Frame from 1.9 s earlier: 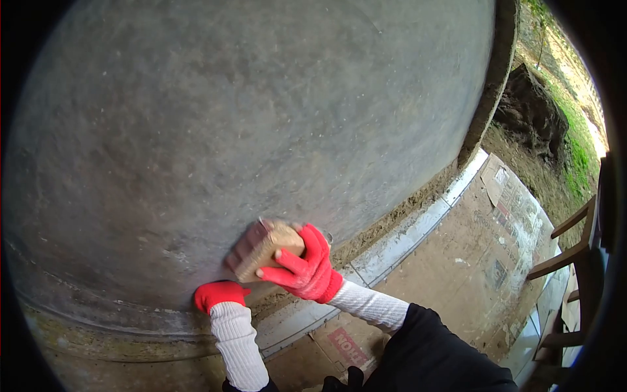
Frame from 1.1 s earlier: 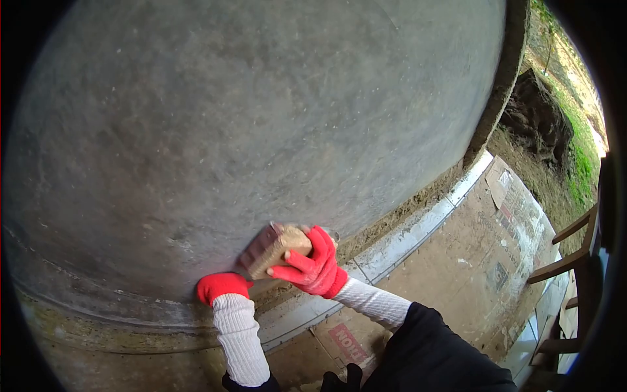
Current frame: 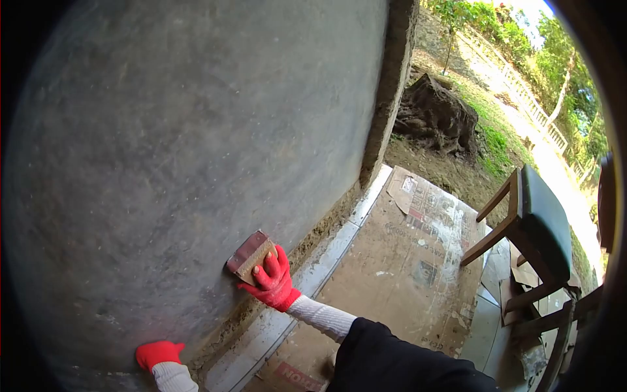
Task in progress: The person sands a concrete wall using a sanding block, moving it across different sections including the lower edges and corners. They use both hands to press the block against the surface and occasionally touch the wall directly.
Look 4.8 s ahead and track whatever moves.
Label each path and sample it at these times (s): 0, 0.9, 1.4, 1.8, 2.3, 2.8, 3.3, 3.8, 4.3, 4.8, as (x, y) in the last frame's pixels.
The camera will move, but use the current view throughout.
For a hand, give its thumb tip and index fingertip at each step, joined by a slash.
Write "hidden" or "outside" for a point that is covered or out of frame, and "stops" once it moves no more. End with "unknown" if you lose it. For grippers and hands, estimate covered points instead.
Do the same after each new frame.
wooden sanding block with red sandpaper: (253, 259) (266, 248) (272, 230) (278, 230) (265, 216) (230, 249) (215, 297) (199, 315) (171, 315) (123, 346)
left hand: (176, 352)/(165, 355) (209, 297)/(196, 284) (210, 294)/(198, 287) (211, 293)/(197, 289) (211, 315)/(198, 306) (178, 378)/(161, 364) (171, 383)/(152, 370) (215, 364)/(193, 353) (193, 324)/(173, 332) (153, 338)/(126, 362)
right hand: (236, 276)/(247, 259) (250, 268)/(270, 242) (251, 253)/(282, 224) (256, 249)/(287, 218) (243, 251)/(268, 221) (215, 283)/(231, 261) (210, 314)/(207, 307) (205, 328)/(191, 327) (187, 341)/(166, 339) (211, 323)/(183, 323)

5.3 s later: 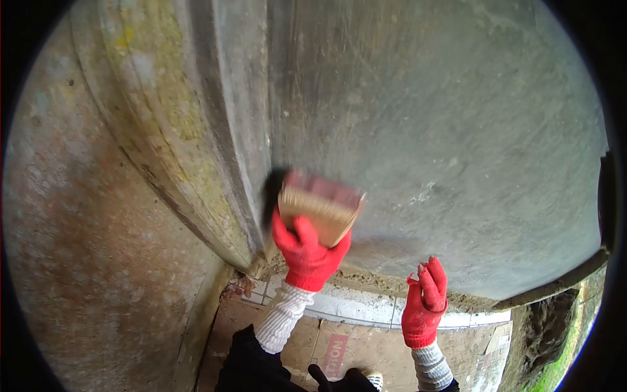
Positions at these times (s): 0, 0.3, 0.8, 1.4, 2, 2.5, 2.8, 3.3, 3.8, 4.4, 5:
wooden sanding block with red sandpaper: (320, 208) (334, 181) (318, 228) (322, 216) (316, 237) (310, 234) (306, 235) (308, 232) (321, 221) (315, 234) (317, 223)
left hand: (343, 224)/(305, 212) (349, 206)/(305, 184) (334, 238)/(296, 221) (339, 230)/(304, 218) (334, 244)/(297, 225) (335, 242)/(294, 227) (333, 243)/(297, 230) (335, 240)/(293, 226) (346, 238)/(297, 220) (340, 242)/(293, 221) (343, 237)/(297, 220)
right hand: (415, 283)/(417, 267) (407, 283)/(408, 268) (412, 284)/(414, 269) (436, 275)/(442, 260) (464, 235)/(479, 229) (457, 237)/(472, 232) (458, 238)/(471, 232) (456, 239)/(472, 233) (452, 238)/(471, 232) unknown

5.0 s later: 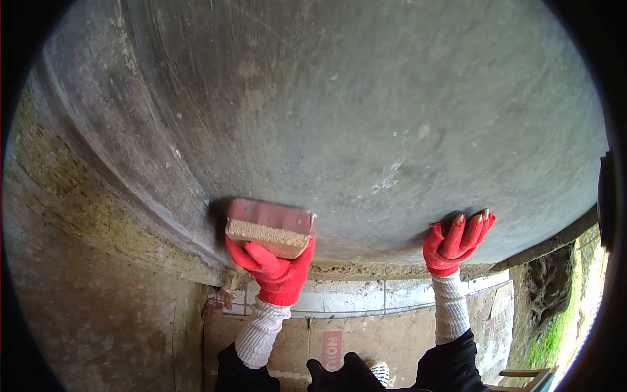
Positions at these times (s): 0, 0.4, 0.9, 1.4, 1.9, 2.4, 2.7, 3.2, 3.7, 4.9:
wooden sanding block with red sandpaper: (270, 228) (276, 226) (277, 232) (274, 241) (286, 242) (313, 242) (399, 256) (413, 258) (406, 258) (488, 256)
left hand: (306, 235)/(241, 233) (308, 237)/(246, 235) (301, 237)/(240, 231) (303, 242)/(246, 233) (324, 245)/(249, 234) (309, 278)/(279, 255) (294, 289)/(295, 265) (304, 300)/(301, 267) (306, 300)/(303, 270) (357, 245)/(348, 250)
right hand: (436, 220)/(457, 211) (444, 222)/(462, 210) (438, 220)/(459, 210) (438, 221)/(459, 210) (417, 229)/(435, 223) (324, 259)/(322, 252) (385, 264)/(402, 257) (397, 273)/(414, 259) (392, 273)/(403, 263) (493, 247)/(496, 262)

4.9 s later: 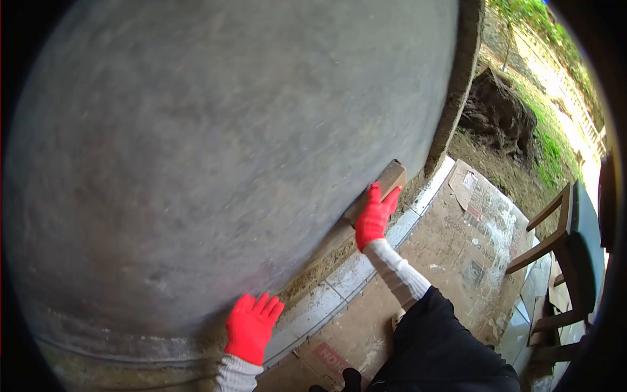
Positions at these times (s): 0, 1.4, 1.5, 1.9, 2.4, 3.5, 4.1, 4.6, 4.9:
wooden sanding block with red sandpaper: (380, 191) (424, 156) (405, 170) (398, 177) (370, 200) (367, 203) (414, 160) (419, 162) (427, 135)
left hand: (241, 294)/(254, 294) (219, 281)/(235, 287) (219, 280)/(235, 287) (211, 282)/(227, 289) (366, 217)/(359, 222) (350, 202)/(356, 206) (391, 217)/(375, 213) (326, 236)/(322, 227) (324, 234)/(324, 224)
right hand: (372, 184)/(399, 184) (425, 145)/(433, 155) (408, 160)/(421, 160) (401, 167)/(421, 170) (364, 212)/(392, 191) (405, 176)/(411, 167) (408, 154)/(430, 154) (406, 163)/(433, 149) (412, 146)/(441, 127)

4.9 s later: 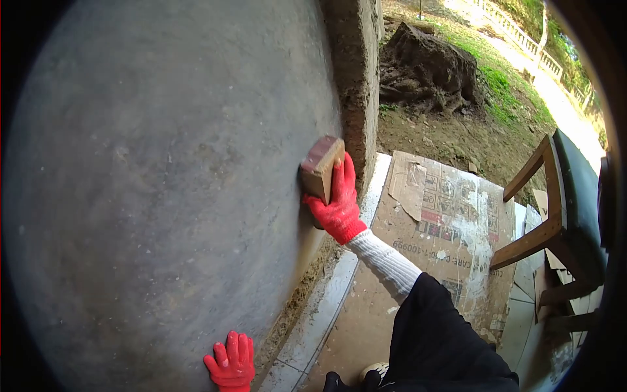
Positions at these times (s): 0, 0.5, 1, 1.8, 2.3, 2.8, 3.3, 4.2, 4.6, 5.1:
wooden sanding block with red sandpaper: (322, 175) (341, 191) (341, 168) (332, 166) (318, 187) (329, 212) (323, 221) (341, 188) (341, 184) (320, 204)
right hand: (307, 197)/(340, 157) (325, 198)/(353, 163) (326, 179)/(354, 144) (317, 177)/(350, 145) (303, 192)/(342, 162) (318, 207)/(350, 192) (311, 220)/(342, 200) (324, 186)/(354, 159) (324, 185)/(353, 157) (302, 216)/(337, 183)

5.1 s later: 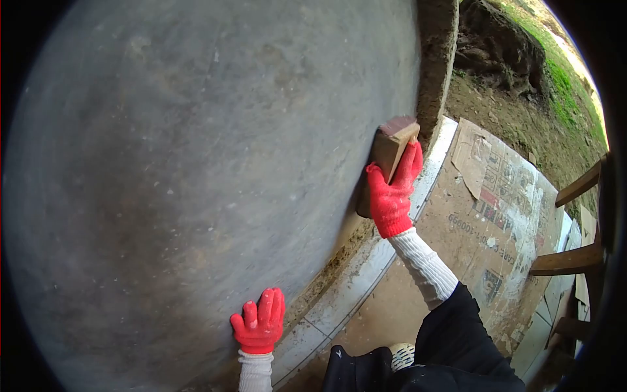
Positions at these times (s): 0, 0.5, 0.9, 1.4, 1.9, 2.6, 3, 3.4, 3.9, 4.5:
wooden sanding block with red sandpaper: (390, 157) (348, 187) (321, 239) (303, 279) (266, 306) (251, 337) (228, 359) (187, 381) (189, 373) (187, 391)
left hand: (271, 295)/(268, 294) (277, 299)/(276, 295) (268, 381)/(276, 372) outside outside outside/(230, 391) outside/(235, 389) (243, 380)/(214, 371) (206, 375)/(189, 388) (185, 385)/outside
right hand: (367, 167)/(413, 136) (328, 214)/(377, 176) (303, 259)/(330, 248) (290, 291)/(304, 294) (261, 313)/(260, 329) (254, 334)/(237, 346) (234, 358)/(223, 365) (207, 383)/outside outside (220, 387)/(193, 391)

